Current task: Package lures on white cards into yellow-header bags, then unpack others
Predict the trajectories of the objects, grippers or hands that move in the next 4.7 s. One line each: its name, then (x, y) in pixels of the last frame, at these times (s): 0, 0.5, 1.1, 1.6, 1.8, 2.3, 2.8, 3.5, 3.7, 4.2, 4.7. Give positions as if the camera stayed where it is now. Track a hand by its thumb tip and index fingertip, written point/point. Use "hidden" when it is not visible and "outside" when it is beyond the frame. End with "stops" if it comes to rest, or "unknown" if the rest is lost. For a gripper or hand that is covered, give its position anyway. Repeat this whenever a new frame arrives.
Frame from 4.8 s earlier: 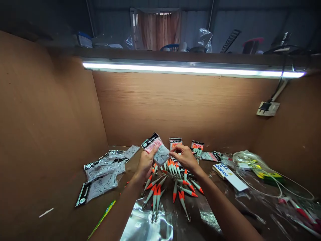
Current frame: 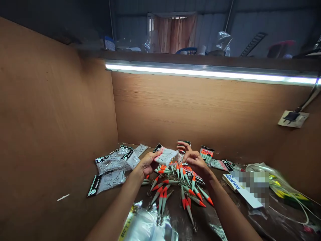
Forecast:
black-header lure packet: (165, 155) (168, 161) (161, 148) (139, 146) (135, 157) (135, 157) (135, 157) (135, 157) hidden hidden hidden
black-header lure packet: (183, 151) (183, 151) (183, 151) (183, 151) (183, 151) (185, 150) (161, 152) (160, 151) (157, 150) (170, 150) (147, 144)
left hand: (163, 150)/(163, 153) (171, 160)/(169, 148) (165, 154)/(158, 137) (142, 150)/(139, 145) (133, 146)/(121, 134) (176, 160)/(173, 150) (163, 147)/(163, 147) (162, 149)/(163, 147) (158, 145)/(160, 145) (163, 146)/(155, 136) (147, 146)/(144, 141)
right hand: (187, 156)/(184, 160) (174, 150)/(171, 150) (170, 138)/(169, 137) (181, 141)/(183, 136) (190, 144)/(193, 149) (191, 144)/(193, 147) (173, 151)/(170, 149) (164, 161)/(162, 157) (172, 165)/(169, 165) (171, 143)/(169, 144) (175, 144)/(176, 138)

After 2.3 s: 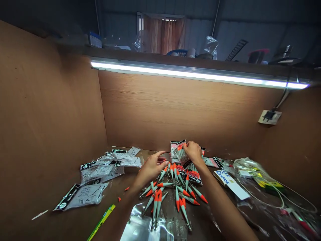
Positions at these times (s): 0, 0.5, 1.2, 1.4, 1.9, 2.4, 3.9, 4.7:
black-header lure packet: (179, 151) (154, 155) (153, 155) (150, 154) (163, 152) (139, 147) hidden hidden
black-header lure packet: hidden (177, 148) (177, 148) (177, 148) hidden hidden (155, 156) (148, 157)
left hand: (169, 163)/(167, 152) (157, 150)/(156, 150) (155, 151)/(156, 149) (151, 148)/(153, 148) (156, 149)/(147, 139) (139, 150)/(136, 145) (156, 149)/(158, 148) (152, 149)/(153, 147)
right hand: (184, 145)/(186, 148) (166, 154)/(164, 151) (158, 165)/(155, 160) (165, 167)/(163, 168) (165, 146)/(163, 146) (168, 146)/(169, 140) (167, 154)/(164, 152) (159, 172)/(156, 174)

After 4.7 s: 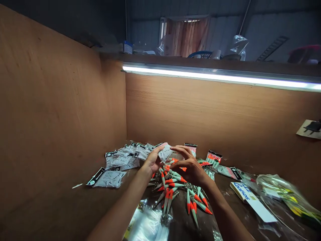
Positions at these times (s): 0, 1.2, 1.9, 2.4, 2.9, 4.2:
black-header lure packet: (164, 153) (177, 148) (179, 155) (181, 147) (183, 146) (138, 150)
black-header lure packet: (190, 150) hidden hidden hidden hidden (180, 147)
left hand: (167, 146)/(168, 144) (165, 140)/(161, 133) (164, 139)/(162, 133) (176, 167)/(177, 165) (170, 159)/(173, 163) (171, 147)/(164, 139)
right hand: (173, 168)/(170, 169) (178, 142)/(178, 144) (180, 149)/(180, 151) (186, 137)/(186, 140) (191, 135)/(192, 138) (184, 145)/(185, 150)

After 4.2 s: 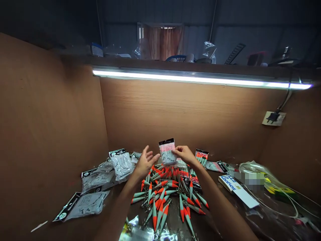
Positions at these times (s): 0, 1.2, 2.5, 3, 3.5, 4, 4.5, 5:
black-header lure packet: (168, 152) (145, 155) (125, 183) hidden hidden hidden hidden hidden
black-header lure packet: hidden hidden (180, 164) (180, 164) (180, 155) (149, 155) (151, 159) (160, 158)
left hand: (158, 154)/(151, 146) (146, 151)/(147, 152) (131, 153)/(113, 141) (147, 153)/(144, 143) (145, 171)/(150, 162) (152, 153)/(151, 151) (153, 154)/(154, 154) (163, 159)/(161, 156)
right hand: (172, 150)/(173, 154) (172, 160)/(170, 161) (191, 168)/(188, 164) (187, 164)/(188, 166) (182, 156)/(182, 157) (159, 165)/(160, 165) (156, 174)/(152, 176) (165, 153)/(163, 147)

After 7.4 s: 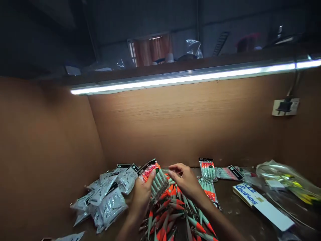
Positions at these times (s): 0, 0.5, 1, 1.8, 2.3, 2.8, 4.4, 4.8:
black-header lure packet: (154, 178) (156, 178) (155, 180) (157, 176) (159, 175) (156, 173) (159, 179) (166, 169)
left hand: (158, 172)/(158, 168) (157, 170)/(160, 166) (154, 174)/(156, 167) (160, 173)/(163, 172) (163, 176)/(165, 173) (157, 173)/(156, 169) (163, 179)/(161, 175) (157, 174)/(151, 161)
right hand: (168, 173)/(166, 171) (167, 178)/(169, 179) (168, 179)/(167, 183) (167, 183)/(166, 175) (169, 183)/(173, 181) (172, 178)/(172, 171) (168, 173)/(165, 164) (169, 157)/(169, 156)

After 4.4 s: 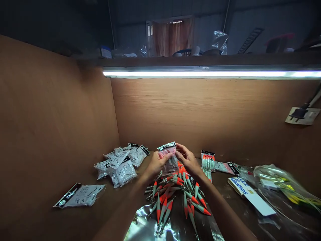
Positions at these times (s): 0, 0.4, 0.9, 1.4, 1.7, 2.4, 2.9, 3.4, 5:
black-header lure packet: (168, 156) (174, 150) (181, 141) (173, 144) (175, 144) (187, 139) (165, 148) hidden hidden
black-header lure packet: (208, 160) (208, 160) (208, 160) (208, 160) (208, 160) (208, 160) (208, 160) (205, 158) (166, 148)
left hand: (172, 156)/(170, 153) (167, 152)/(161, 142) (165, 149)/(160, 140) (166, 151)/(159, 140) (168, 160)/(169, 158) (154, 154)/(154, 147) (163, 152)/(161, 142) (149, 141)/(142, 131) unknown
right hand: (176, 153)/(174, 146) (178, 140)/(178, 140) (179, 137)/(179, 137) (175, 140)/(174, 139) (181, 136)/(182, 135) (188, 133)/(187, 133) (172, 142)/(171, 142) (209, 150)/(211, 153) (180, 154)/(180, 155)

